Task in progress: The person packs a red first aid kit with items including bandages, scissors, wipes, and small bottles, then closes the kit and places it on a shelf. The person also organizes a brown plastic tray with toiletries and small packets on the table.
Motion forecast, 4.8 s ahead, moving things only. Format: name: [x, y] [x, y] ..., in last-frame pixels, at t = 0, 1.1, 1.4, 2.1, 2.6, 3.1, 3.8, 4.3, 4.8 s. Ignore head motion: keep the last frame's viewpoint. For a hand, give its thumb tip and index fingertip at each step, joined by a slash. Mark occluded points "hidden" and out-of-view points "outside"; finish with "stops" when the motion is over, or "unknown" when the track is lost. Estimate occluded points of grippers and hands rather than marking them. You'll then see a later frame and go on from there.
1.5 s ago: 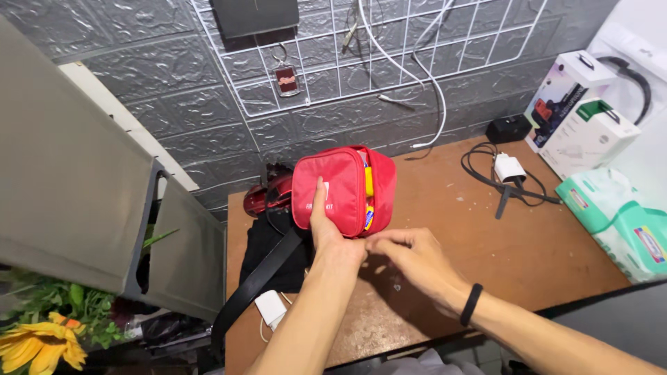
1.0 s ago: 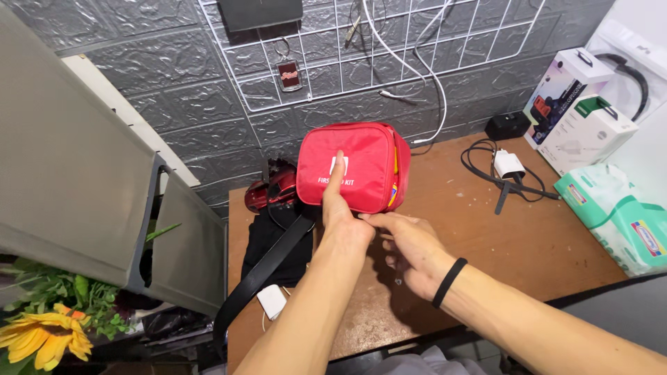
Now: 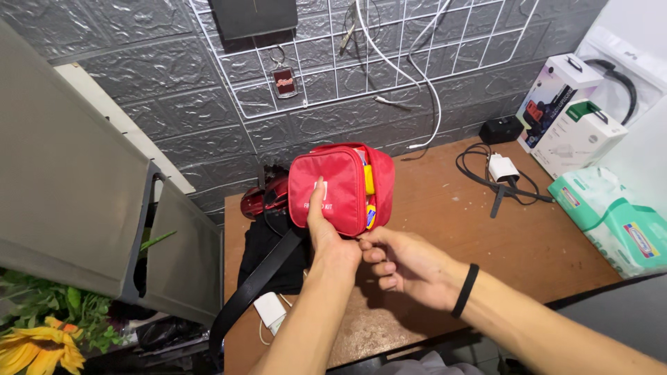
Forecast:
red first aid kit pouch: [341, 190] [328, 184] [318, 175] [314, 191] [321, 191] [344, 214] [342, 212] [348, 221] [361, 220]
left hand: [318, 181]/[338, 179] [314, 182]/[332, 171] [314, 181]/[322, 165] [316, 199]/[307, 169] [332, 205]/[314, 164] [360, 238]/[312, 162] [355, 241]/[302, 155] [351, 258]/[337, 163] [357, 263]/[356, 165]
right hand: [364, 237]/[370, 248] [393, 171]/[389, 184] [400, 168]/[388, 184] [397, 189]/[389, 204] [405, 189]/[393, 204] [406, 152]/[399, 173] [416, 159]/[408, 181] [380, 175]/[384, 190] [393, 173]/[394, 207]

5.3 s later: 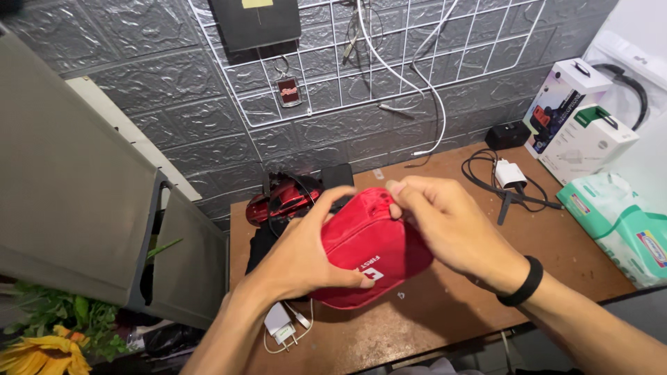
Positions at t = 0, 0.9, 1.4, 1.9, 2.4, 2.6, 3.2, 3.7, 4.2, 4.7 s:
red first aid kit pouch: [369, 248] [367, 220] [356, 234] [334, 240] [274, 252] [228, 248] [196, 252] [197, 252] [197, 257] [179, 289]
left hand: [367, 287]/[356, 198] [369, 239]/[333, 187] [359, 243]/[328, 206] [305, 257]/[337, 255] [243, 275]/[244, 287] [211, 267]/[175, 274] [184, 237]/[191, 236] [190, 237]/[200, 236] [197, 240]/[200, 235] [71, 269]/[123, 233]
right hand: [393, 186]/[400, 221] [437, 172]/[443, 201] [403, 189]/[408, 206] [336, 267]/[331, 234] [271, 268]/[268, 253] [228, 262]/[233, 247] [174, 263]/[214, 219] [177, 260]/[218, 206] [184, 264]/[213, 212] [134, 236]/[165, 204]

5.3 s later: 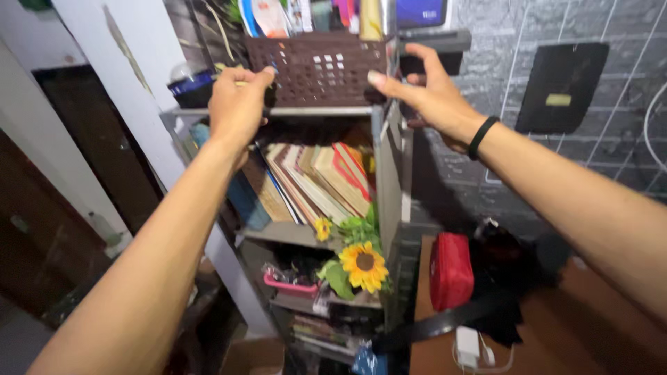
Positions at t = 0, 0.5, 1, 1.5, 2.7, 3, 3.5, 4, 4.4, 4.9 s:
brown plastic organizer tray: [318, 71] [324, 75] [325, 73] [327, 75] [335, 59] [375, 43] [522, 108] [662, 179] outside outside
left hand: [269, 72]/[257, 86] [277, 63]/[276, 71] [284, 67]/[271, 69] [295, 61]/[279, 67] [306, 56]/[283, 25] [341, 31]/outside [468, 108]/[452, 78] [566, 204]/[555, 191] [604, 237]/[602, 231] [611, 236]/[611, 229]
right hand: [381, 85]/[412, 49] [363, 79]/[389, 40] [363, 78]/[390, 42] [365, 87]/[394, 34] [372, 80]/[396, 38] [419, 67]/[437, 27] [546, 143]/[583, 102] [637, 229]/[666, 211] outside outside

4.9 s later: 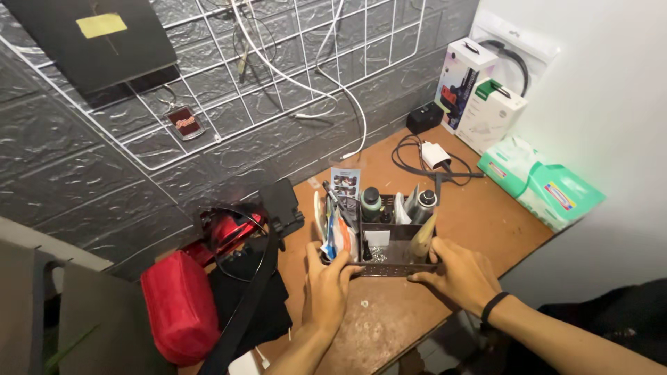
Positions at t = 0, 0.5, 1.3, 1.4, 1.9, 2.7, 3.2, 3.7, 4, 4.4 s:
brown plastic organizer tray: [379, 240] [431, 229] stops
yellow cosmetic tube: [423, 237] [423, 237] [480, 214] [487, 206] [435, 165] [442, 149] stops
silver spray bottle with dark gray tube: [422, 204] [422, 204] [422, 204] [422, 204] [422, 204] [422, 204] [451, 229] [475, 191] [456, 168] [424, 188]
green bottle with black cap: [371, 204] [371, 204] [371, 204] [371, 204] [371, 204] [371, 204] [393, 213] [413, 222] stops
left hand: [353, 261]/[351, 252] [386, 280]/[380, 263] [474, 252]/[463, 224] [476, 238]/[464, 217] [450, 262]/[441, 241] [426, 184]/[422, 173] [410, 232]/[420, 211] [414, 230]/[419, 210] stops
right hand: [413, 278]/[435, 256] [443, 239]/[468, 237] [477, 225]/[477, 220] [477, 217]/[474, 206] [431, 167]/[436, 158] [451, 160]/[449, 155] [451, 245]/[434, 223] [471, 180]/[468, 176] [452, 164]/[453, 157] [422, 184]/[422, 172]

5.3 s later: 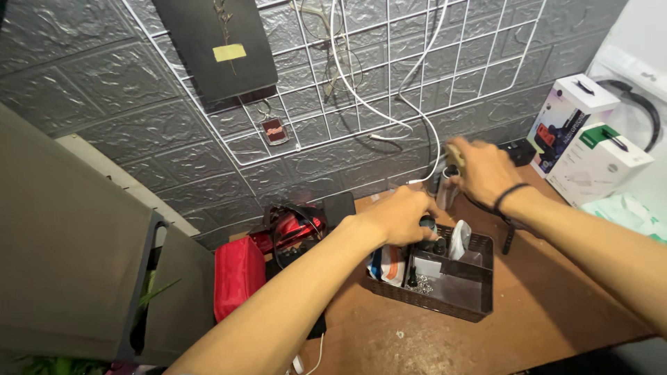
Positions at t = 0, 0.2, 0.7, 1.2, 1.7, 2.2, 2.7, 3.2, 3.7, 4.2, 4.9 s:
white paper packet: [460, 240] [460, 240] [494, 198] [479, 157] [487, 157] [485, 167] [483, 173] [480, 181] stops
green bottle with black cap: [428, 228] [429, 227] [430, 230] [426, 232] [434, 221] [441, 215] [465, 187] [556, 170] stops
small glass bottle with black cap: [441, 246] [441, 246] [441, 246] [441, 246] [441, 246] [441, 246] [441, 246] [441, 246] [441, 246] [463, 224] [492, 196]
left hand: [433, 238]/[440, 215] [427, 235]/[440, 213] [417, 234]/[435, 221] [422, 232]/[422, 220] [429, 216]/[436, 200] [431, 209]/[444, 194] [456, 176]/[459, 164] [465, 164]/[466, 158] [414, 211]/[410, 203] [427, 219]/[425, 205] [430, 194]/[438, 194]
right hand: [449, 181]/[451, 144] [479, 232]/[444, 210] [505, 183]/[501, 181] [493, 154]/[494, 150] [506, 164]/[499, 159] [504, 167]/[501, 158] [478, 200]/[465, 171] [544, 173]/[561, 169] [536, 178]/[557, 171] [436, 243]/[437, 215] [513, 186]/[515, 181]

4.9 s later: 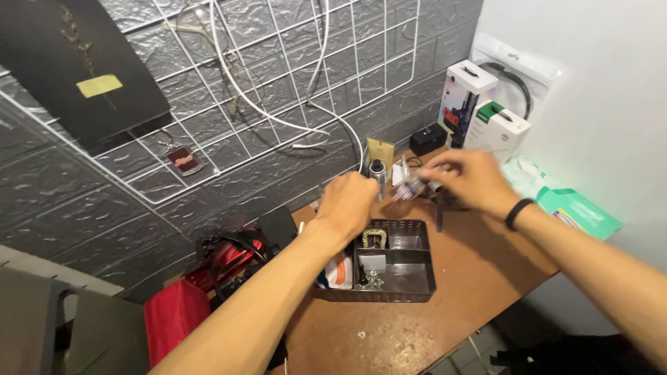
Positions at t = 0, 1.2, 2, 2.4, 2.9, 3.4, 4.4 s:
small glass bottle with black cap: [410, 189] [485, 171] [487, 165] stops
gold metal buckle: [374, 240] hidden hidden hidden hidden hidden [477, 201]
black and silver printed sachet: [345, 207] [345, 207] [345, 207] [345, 207] [345, 207] [345, 213] [345, 224]
left hand: [359, 198]/[366, 196] [376, 244]/[384, 241] [369, 243]/[376, 241] [363, 241]/[373, 239] [361, 241]/[368, 236] [370, 240]/[363, 234] [383, 175]/[375, 177]
right hand: [427, 175]/[429, 171] [480, 164]/[496, 155] [473, 162]/[486, 158] [469, 171]/[482, 171] [473, 178]/[481, 181] [467, 180]/[471, 181] [480, 202]/[476, 207]

